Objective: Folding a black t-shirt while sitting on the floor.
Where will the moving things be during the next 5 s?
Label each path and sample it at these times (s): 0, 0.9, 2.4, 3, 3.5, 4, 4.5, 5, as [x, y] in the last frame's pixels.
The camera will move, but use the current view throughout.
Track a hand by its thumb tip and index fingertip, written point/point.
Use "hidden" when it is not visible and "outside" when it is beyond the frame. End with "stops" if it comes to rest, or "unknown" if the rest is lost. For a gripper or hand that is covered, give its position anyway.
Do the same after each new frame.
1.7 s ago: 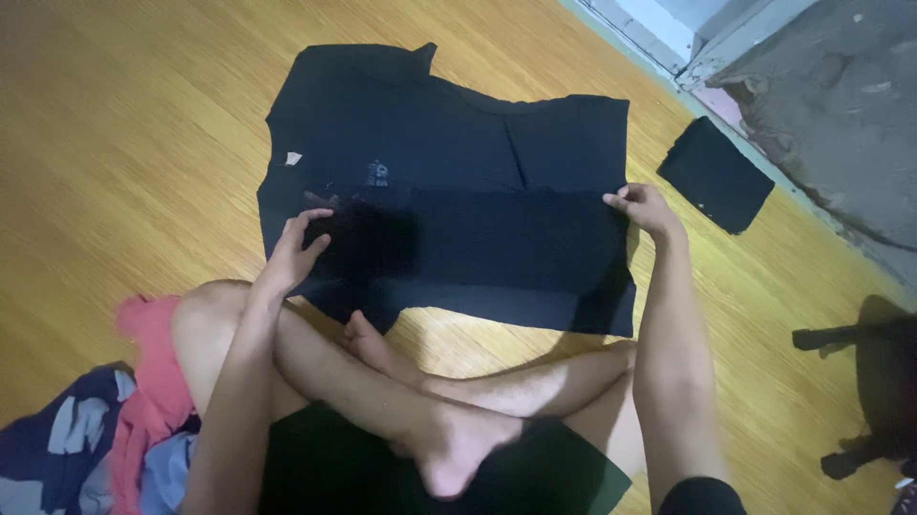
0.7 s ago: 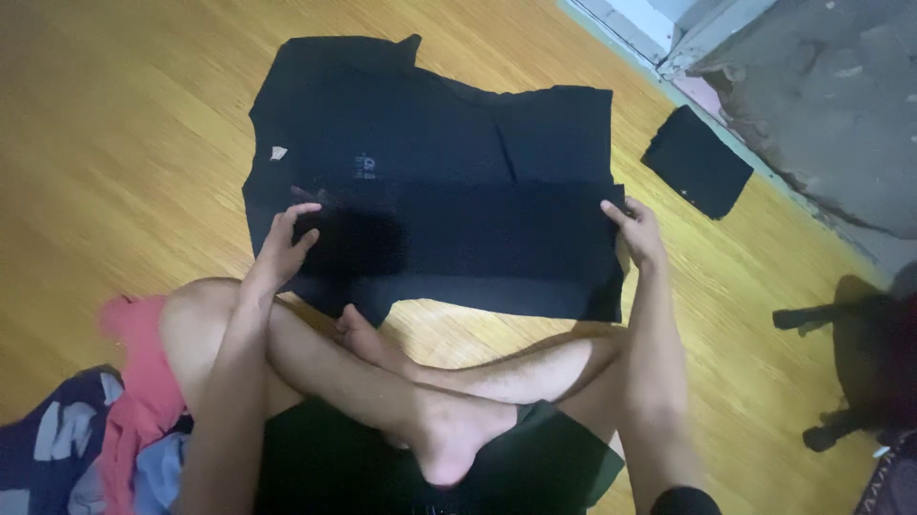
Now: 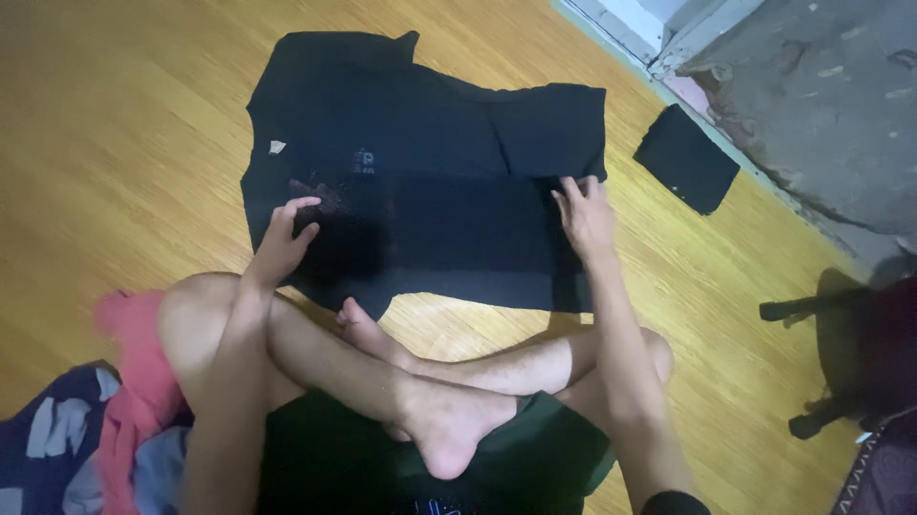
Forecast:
black t-shirt with reddish print: [447, 223] [446, 221] [456, 225] [454, 227] [459, 231] [469, 235] [482, 231] [496, 232]
left hand: [315, 227]/[316, 200] [319, 223]/[319, 196] [323, 228]/[322, 200] [321, 227]/[293, 196] [325, 226]/[307, 203] [332, 226]/[308, 202] [367, 222]/[333, 176] [402, 224]/[390, 205]
right hand: [553, 194]/[563, 181] [598, 212]/[608, 219] [540, 250]/[558, 214] [493, 199]/[523, 170] [364, 222]/[383, 185] [384, 217]/[407, 185] [411, 203]/[413, 183] [450, 214]/[462, 198]

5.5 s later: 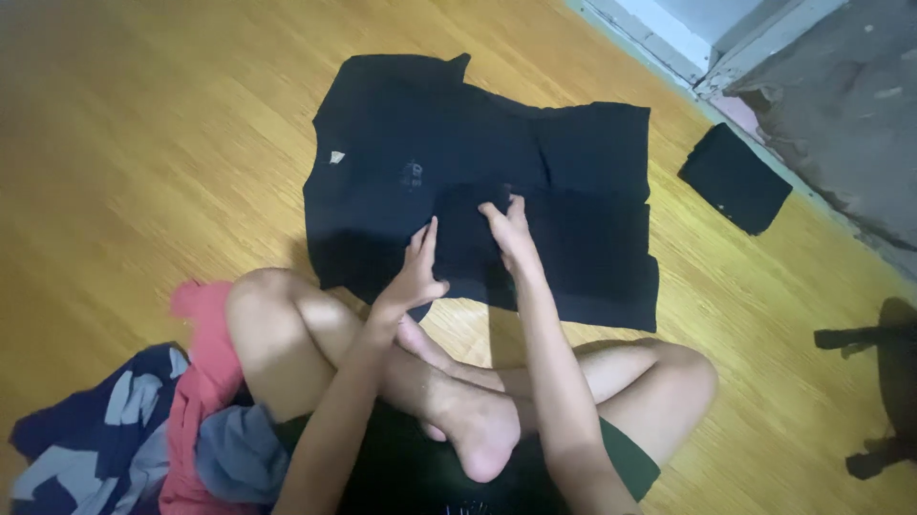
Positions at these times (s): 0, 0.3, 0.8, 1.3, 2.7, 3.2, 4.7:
left hand: [452, 281]/[431, 217] [438, 258]/[422, 207] [424, 269]/[425, 219] [476, 240]/[465, 197] [446, 276]/[447, 250] [440, 272]/[454, 254] [460, 237]/[463, 191]
right hand: [483, 204]/[495, 193] [449, 191]/[483, 169] [473, 217]/[494, 202] [488, 203]/[500, 204] [472, 264]/[507, 223] [470, 280]/[477, 251] [458, 229]/[480, 194]

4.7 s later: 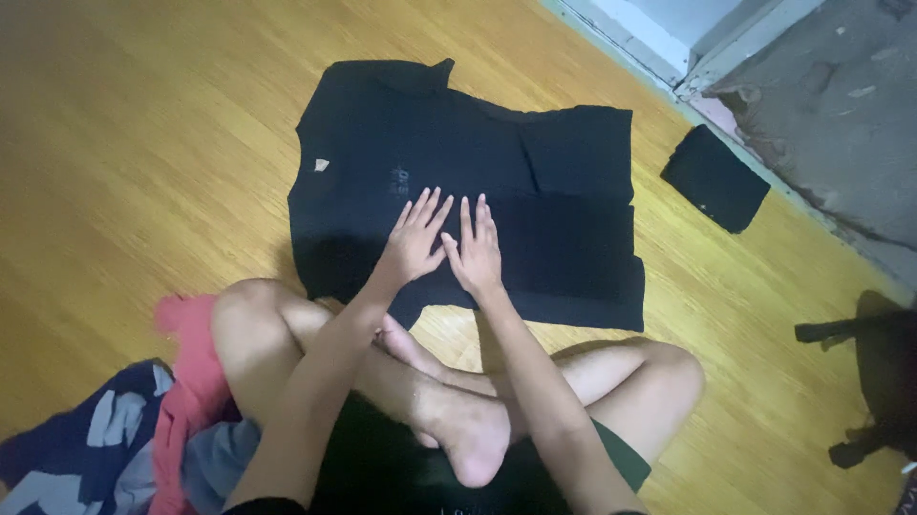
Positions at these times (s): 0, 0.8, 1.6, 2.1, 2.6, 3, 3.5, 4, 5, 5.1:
left hand: [447, 243]/[449, 197] [426, 284]/[433, 271] [425, 276]/[426, 264] [434, 272]/[433, 264] [434, 274]/[434, 264] [437, 271]/[437, 260] [447, 226]/[448, 217] [450, 222]/[446, 189] [436, 213]/[414, 181] [435, 211]/[418, 180]
right hand: [445, 235]/[467, 199] [455, 292]/[457, 277] [469, 283]/[459, 274] [466, 281]/[462, 269] [448, 305]/[441, 288] [439, 404]/[414, 382] [472, 248]/[465, 233] [446, 230]/[464, 194] [462, 207]/[485, 210] [461, 206]/[483, 203]

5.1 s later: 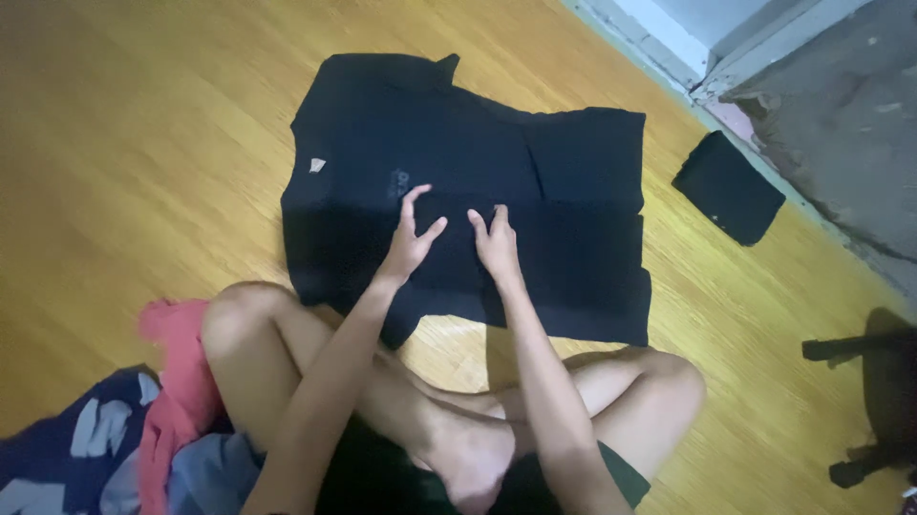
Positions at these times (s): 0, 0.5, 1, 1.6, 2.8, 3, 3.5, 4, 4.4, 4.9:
black t-shirt with reddish print: [526, 249] [536, 243] [536, 239] [536, 241] [531, 243] [532, 246] [536, 241] [557, 243] [570, 244] [569, 242]
left hand: [445, 218]/[426, 184] [444, 208]/[440, 187] [460, 228]/[458, 193] [444, 217]/[420, 184] [450, 239]/[417, 220] [453, 244]/[425, 201] [470, 229]/[439, 197] [504, 211]/[481, 190] [506, 251]/[489, 227] [518, 258]/[494, 237]
right hand: [471, 211]/[493, 207] [442, 209]/[449, 178] [479, 213]/[487, 186] [466, 221]/[486, 188] [475, 241]/[497, 235] [473, 232]/[502, 199] [500, 210]/[502, 189] [538, 222]/[515, 200] [555, 233]/[582, 226] [552, 233]/[576, 227]

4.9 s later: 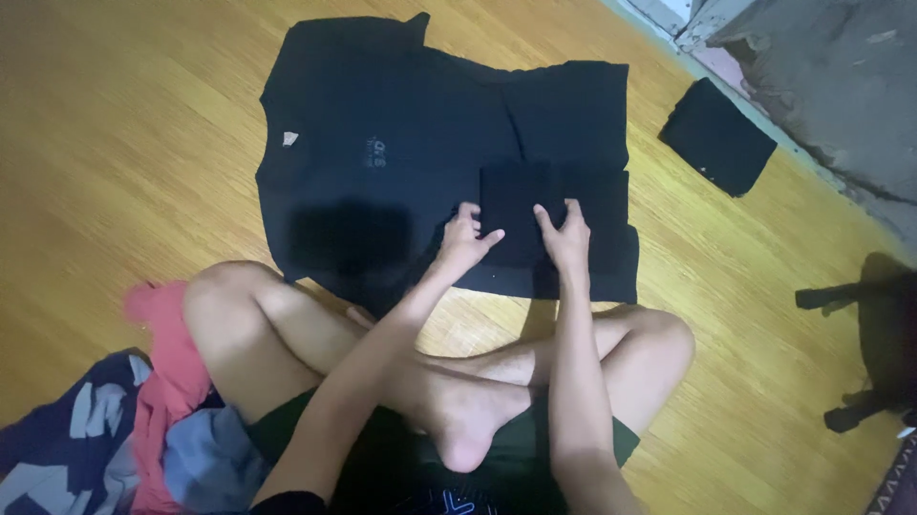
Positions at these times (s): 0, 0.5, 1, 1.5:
left hand: [503, 235]/[478, 214] [506, 251]/[493, 197] [523, 210]/[511, 174] [515, 217]/[510, 179]
right hand: [536, 207]/[561, 200] [514, 213]/[520, 179] [524, 211]/[537, 180] [520, 207]/[543, 174]

